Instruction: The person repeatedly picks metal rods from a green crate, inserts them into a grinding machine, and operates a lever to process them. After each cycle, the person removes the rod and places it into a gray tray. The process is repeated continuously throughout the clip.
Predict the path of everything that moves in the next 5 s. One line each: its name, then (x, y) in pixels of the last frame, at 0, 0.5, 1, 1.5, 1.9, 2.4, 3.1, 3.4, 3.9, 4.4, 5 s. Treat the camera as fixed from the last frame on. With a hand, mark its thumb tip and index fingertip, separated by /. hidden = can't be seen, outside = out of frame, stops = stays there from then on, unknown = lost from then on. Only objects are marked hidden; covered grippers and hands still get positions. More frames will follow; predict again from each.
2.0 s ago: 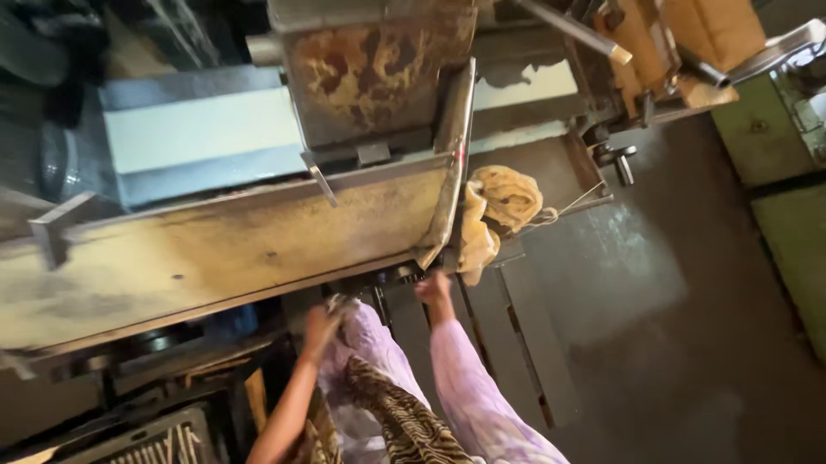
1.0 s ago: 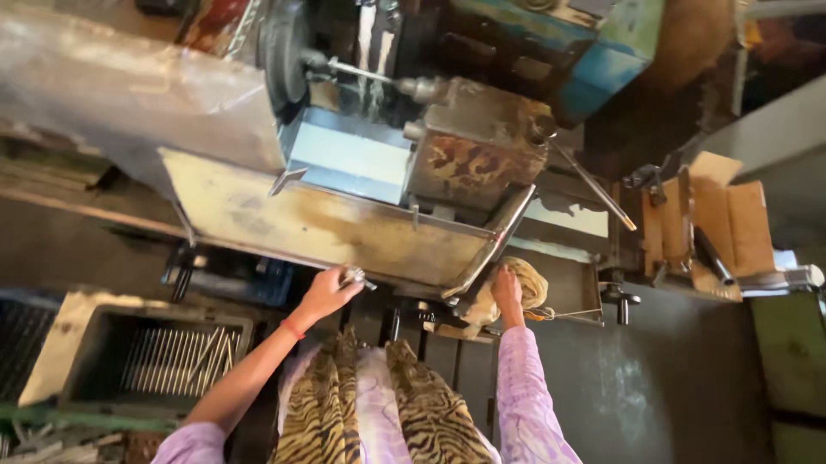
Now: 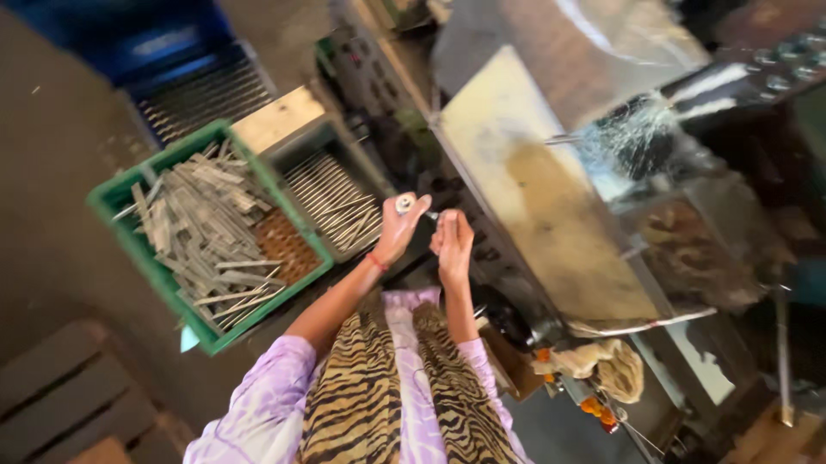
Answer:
steel driving dog clamp: (407, 204) (365, 205) (391, 170) (451, 244) (427, 229) (419, 212) (449, 226) (468, 239) (488, 264) (502, 271) (516, 263)
steel rod: (404, 205) (363, 206) (379, 210) hidden hidden hidden hidden hidden hidden hidden hidden
steel rod: hidden hidden hidden hidden hidden (400, 221) (440, 229) (460, 244) (480, 269) (495, 278) (460, 288)
small hex key: hidden hidden hidden hidden hidden hidden (482, 269) (490, 278) (507, 312) (522, 315) (531, 320)
left hand: (428, 196)/(414, 216) (385, 192)/(362, 203) (393, 206)/(386, 210) (283, 251)/(282, 247) (272, 248)/(269, 243) (408, 223)/(417, 197) (465, 242)/(459, 233) (483, 259)/(478, 248) (504, 288)/(505, 275) (522, 291)/(516, 283) (511, 253)/(505, 255)
right hand: (454, 209)/(443, 220) (404, 194)/(394, 207) (412, 182)/(412, 183) (472, 259)/(472, 258) (448, 245)/(449, 241) (446, 232)/(442, 225) (484, 255)/(471, 264) (492, 272)/(494, 267) (500, 313)/(491, 317) (517, 319)/(523, 341) (524, 306)/(527, 321)

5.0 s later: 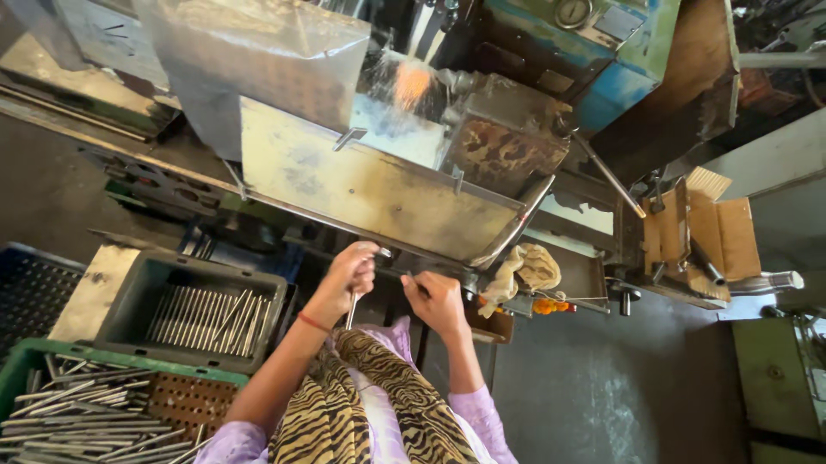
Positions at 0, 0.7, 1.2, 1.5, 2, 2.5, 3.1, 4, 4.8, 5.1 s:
steel driving dog clamp: (379, 251) (280, 280) (285, 269) (331, 206) (398, 84) (394, 74) (395, 74) (411, 68) (386, 63) (383, 60)
steel driving dog clamp: hidden hidden hidden hidden hidden hidden hidden (395, 61) (376, 69) (371, 66)
steel rod: hidden hidden hidden hidden hidden hidden (399, 69) (411, 84) (402, 83) (398, 76)
steel rod: (352, 305) (300, 306) (299, 304) (328, 256) (413, 124) (406, 115) (408, 112) (417, 104) (408, 81) (405, 75)
small hex key: (418, 286) (410, 293) (416, 294) (489, 235) hidden hidden hidden hidden hidden hidden
left hand: (369, 247)/(367, 252) (278, 261)/(277, 275) (287, 253)/(283, 268) (336, 204)/(331, 206) (418, 75)/(401, 77) (411, 61)/(406, 68) (406, 68)/(403, 63) (420, 56)/(410, 56) (410, 64)/(386, 55) (405, 57)/(381, 50)
right hand: (404, 280)/(417, 289) (395, 286)/(406, 294) (404, 284)/(413, 295) (480, 227)/(481, 227) (631, 179)/(637, 190) (631, 190)/(626, 207) (636, 193)/(630, 210) (637, 193)/(631, 210) (639, 194)/(632, 212) (630, 204)/(625, 219)

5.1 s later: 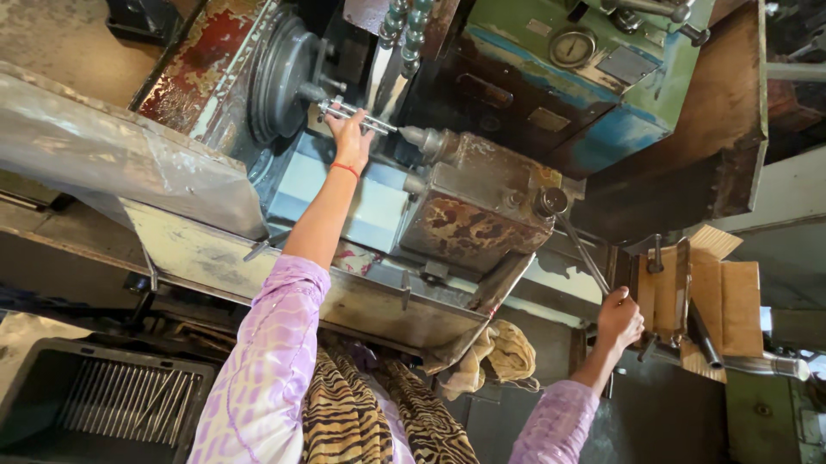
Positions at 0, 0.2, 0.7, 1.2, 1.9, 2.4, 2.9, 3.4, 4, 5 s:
steel driving dog clamp: (323, 111) (323, 110) (325, 111) (290, 212) (156, 354) (128, 414) (87, 441) (101, 463) (114, 453) (56, 377)
steel rod: (356, 122) (357, 121) (355, 127) (294, 244) (195, 352) (143, 412) (142, 428) (131, 458) (140, 452) (127, 357)
small steel snap gauge: (436, 269) (436, 269) (436, 269) (436, 269) (310, 298) (188, 384) (203, 393) (190, 404) (197, 403) (352, 313)
small hex key: hidden hidden hidden hidden (314, 306) (171, 420) (198, 428) (193, 430) (177, 443) (366, 349)
left hand: (364, 103)/(337, 90) (364, 103)/(338, 90) (356, 91)/(338, 89) (310, 218)/(304, 236) (123, 332)/(139, 310) (133, 410)/(130, 402) (64, 415)/(79, 397) (100, 460)/(112, 443) (110, 422)/(101, 431) (24, 343)/(43, 342)
right hand: (624, 284)/(618, 297) (621, 286)/(617, 298) (604, 344)/(607, 348) (509, 375)/(503, 391) (290, 307)/(288, 303) (150, 403)/(173, 417) (180, 415)/(193, 424) (172, 419)/(194, 434) (161, 422)/(184, 430) (352, 331)/(351, 325)

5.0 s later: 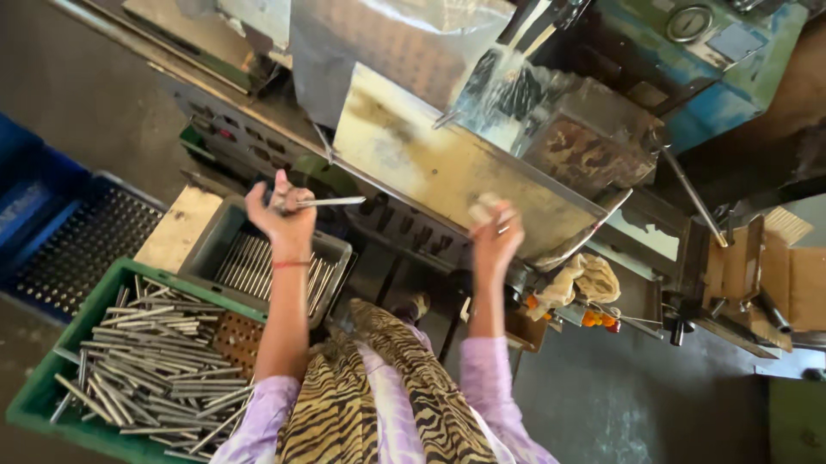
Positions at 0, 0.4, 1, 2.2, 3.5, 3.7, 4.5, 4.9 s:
steel driving dog clamp: (280, 204) (351, 198) (315, 254) (375, 290) (344, 274) (347, 278) (362, 275) (379, 295)
steel rod: (325, 202) (348, 199) (312, 256) hidden hidden hidden hidden hidden
steel rod: hidden hidden hidden hidden (332, 291) (342, 305) (355, 291) (371, 307)
small steel snap gauge: (483, 210) (554, 174) hidden hidden hidden hidden hidden hidden
small hex key: (503, 228) hidden hidden hidden hidden hidden (391, 286) (409, 311)
left hand: (269, 171)/(278, 175) (367, 202)/(351, 200) (330, 234)/(312, 253) (254, 369)/(251, 365) (338, 291)/(336, 271) (353, 287)/(347, 266) (376, 285)/(371, 275) (397, 306)/(389, 292)
right hand: (497, 210)/(491, 210) (543, 173)/(551, 175) (351, 233)/(340, 242) (393, 296)/(394, 290) (375, 285)/(370, 277) (376, 290)/(375, 279) (397, 290)/(399, 280) (410, 315)/(411, 302)

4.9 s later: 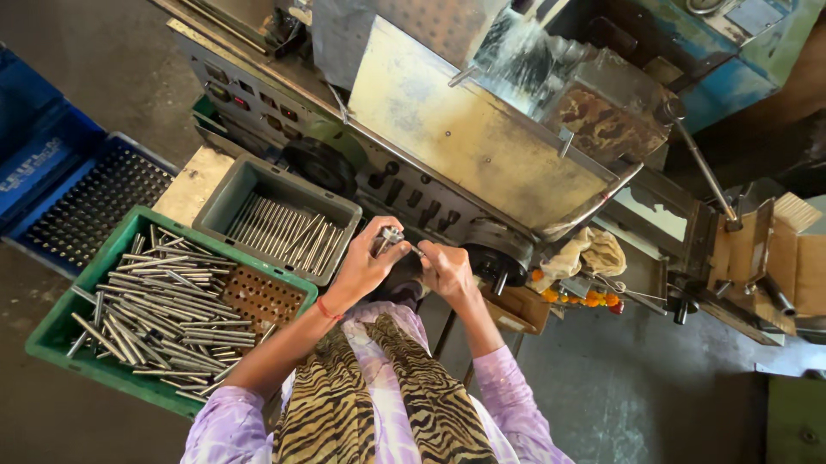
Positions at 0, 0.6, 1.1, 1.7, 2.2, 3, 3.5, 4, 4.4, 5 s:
steel driving dog clamp: hidden hidden hidden (507, 11) (508, 20) (489, 19) (488, 22) (514, 33) (402, 149) (328, 186)
steel driving dog clamp: (391, 236) (430, 212) (482, 156) (519, 34) (520, 35) (503, 16) (502, 15) (502, 14) (502, 14) hidden
steel rod: hidden hidden hidden (526, 26) (519, 45) (510, 34) (509, 38) (510, 65) (400, 152) (358, 186)
steel rod: (383, 246) (420, 221) (471, 167) (518, 71) (519, 71) (518, 35) (520, 33) (527, 23) (527, 23) hidden
small steel snap gauge: hidden hidden hidden (556, 165) (556, 165) (556, 165) (556, 165) (556, 165) (565, 167) (383, 187)
small hex key: (419, 253) (457, 240) (508, 183) hidden hidden hidden hidden hidden hidden hidden
left hand: (408, 247)/(401, 232) (441, 224)/(440, 210) (499, 162)/(496, 153) (539, 26)/(528, 21) (537, 26)/(525, 22) (527, 17)/(502, 9) (520, 9)/(500, 9) (530, 41)/(521, 55) (418, 146)/(400, 154) (322, 159)/(326, 154)
right hand: (420, 256)/(422, 243) (452, 258)/(469, 265) (510, 186)/(516, 195) (724, 187)/(716, 208) (727, 199)/(715, 220) (729, 201)/(719, 217) (739, 228)/(715, 237) (574, 286)/(566, 294) (560, 159)/(575, 167) (382, 183)/(386, 188)

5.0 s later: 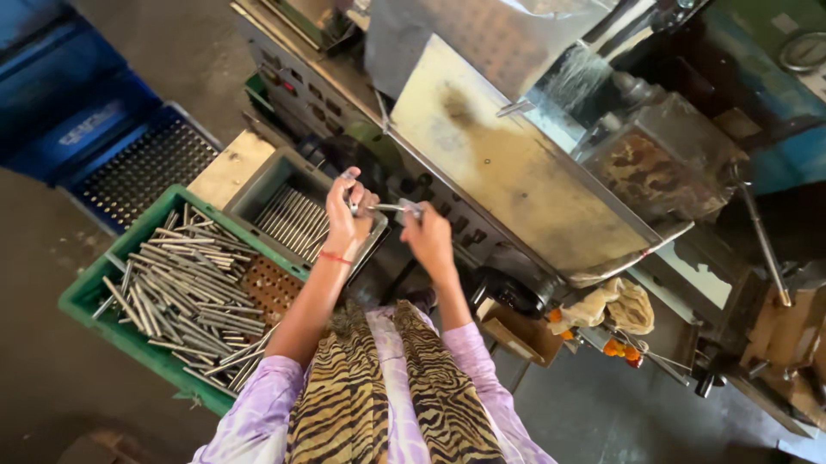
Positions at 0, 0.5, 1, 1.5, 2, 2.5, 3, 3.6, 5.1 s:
steel driving dog clamp: (352, 204) (340, 226) (340, 228) (352, 232) (322, 222) (355, 215) (369, 218) (372, 207) (319, 230)
steel rod: (383, 208) (369, 229) (377, 233) (365, 241) (364, 230) (394, 235) (406, 229) (369, 210) (318, 231)
small steel snap gauge: (409, 210) (391, 229) (380, 239) (379, 236) (399, 245) (427, 240) (441, 237) (597, 187) hidden
small hex key: hidden (406, 240) (380, 257) (378, 249) (409, 261) (441, 263) (449, 257) hidden (353, 220)
left hand: (351, 176)/(356, 171) (343, 205)/(352, 198) (341, 200)/(338, 200) (358, 230)/(351, 223) (318, 191)/(322, 198) (350, 191)/(360, 194) (378, 190)/(363, 204) (385, 211)/(368, 207) (340, 213)/(328, 234)
right hand: (407, 209)/(411, 214) (396, 220)/(392, 234) (375, 239)/(383, 239) (371, 229)/(378, 246) (405, 240)/(400, 253) (437, 242)/(433, 244) (448, 238)/(448, 241) (589, 176)/(595, 179) (357, 216)/(346, 220)

